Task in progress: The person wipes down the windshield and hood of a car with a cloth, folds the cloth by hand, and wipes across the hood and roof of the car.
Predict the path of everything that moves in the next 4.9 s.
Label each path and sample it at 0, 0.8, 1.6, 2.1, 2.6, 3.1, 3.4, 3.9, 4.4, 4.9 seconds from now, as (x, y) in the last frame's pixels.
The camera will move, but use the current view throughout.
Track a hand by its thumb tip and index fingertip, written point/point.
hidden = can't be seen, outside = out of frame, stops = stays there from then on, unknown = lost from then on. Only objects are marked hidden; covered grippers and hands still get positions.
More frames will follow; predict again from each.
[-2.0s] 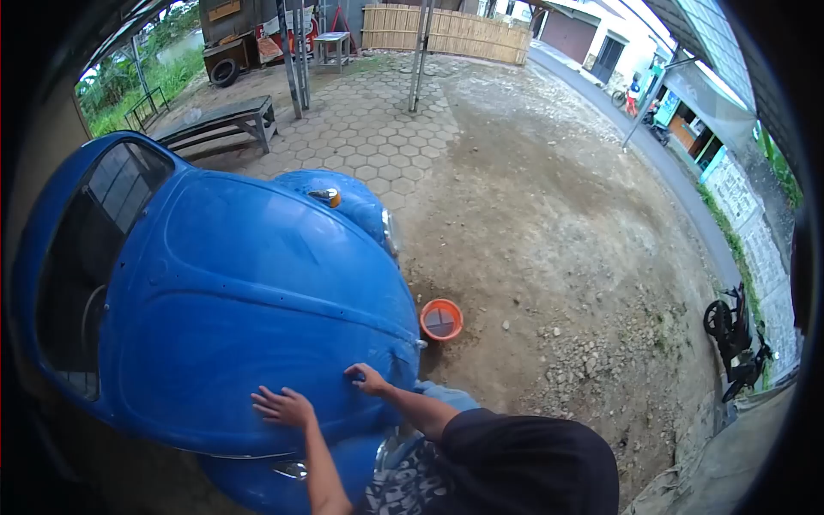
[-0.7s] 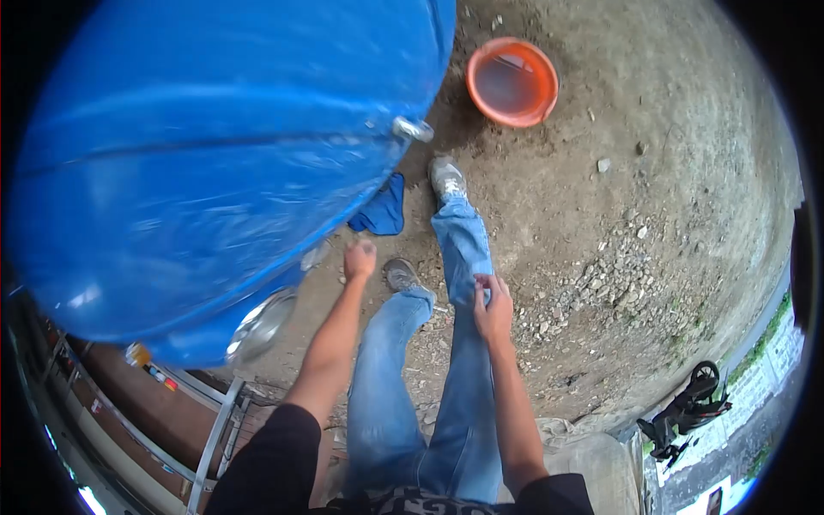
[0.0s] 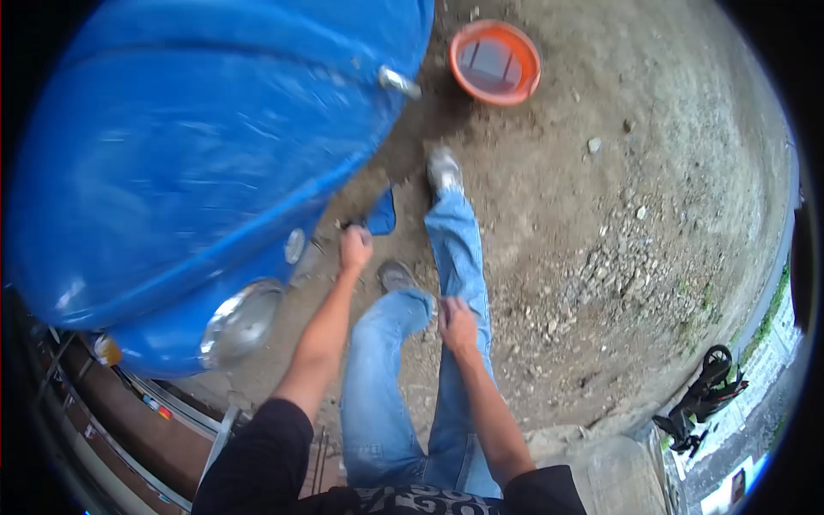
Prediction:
blue cloth with dark trim: (379, 215) hidden hidden hidden (770, 378) hidden hidden hidden hidden hidden

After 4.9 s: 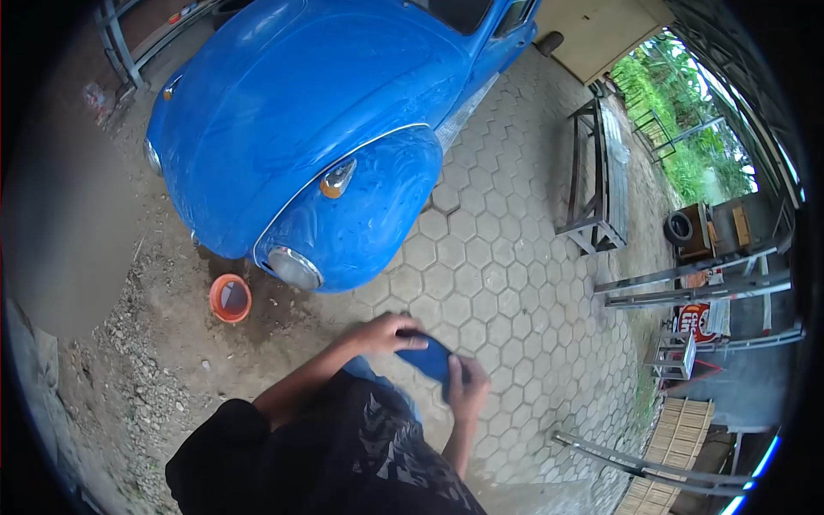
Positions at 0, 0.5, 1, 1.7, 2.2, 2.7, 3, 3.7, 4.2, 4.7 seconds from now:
blue cloth with dark trim: (429, 357) (431, 179) (418, 40) (382, 52) (376, 52) (353, 47) (395, 55) (452, 77) (449, 56) (462, 44)
left hand: (426, 347)/(423, 338) (422, 162)/(399, 179) (348, 46)/(334, 48) (327, 68)/(312, 64) unknown
right hand: (453, 357)/(456, 357) (448, 164)/(451, 162) (402, 32)/(405, 24) (365, 62)/(358, 52) (360, 63)/(350, 53) (332, 58)/(322, 54) (387, 70)/(379, 63) (442, 70)/(449, 65) (441, 50)/(444, 44) (452, 42)/(454, 32)

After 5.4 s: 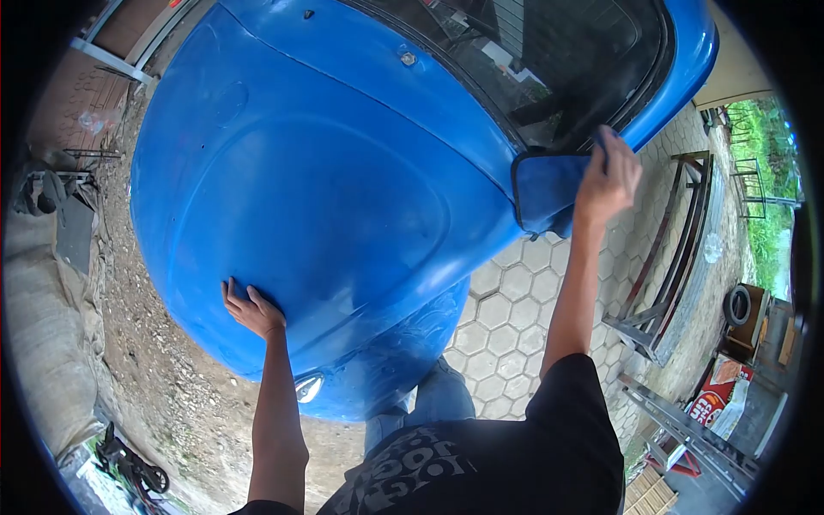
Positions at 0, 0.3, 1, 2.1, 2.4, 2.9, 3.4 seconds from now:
blue cloth with dark trim: (551, 192) (521, 217) (497, 192) (440, 151) (412, 105) (399, 108) (400, 232)
right hand: (590, 143)/(593, 126) (541, 172)/(535, 154) (461, 132)/(452, 123) (376, 120)/(366, 94) (335, 49)/(365, 18) (327, 33)/(357, 2) (317, 209)/(317, 175)

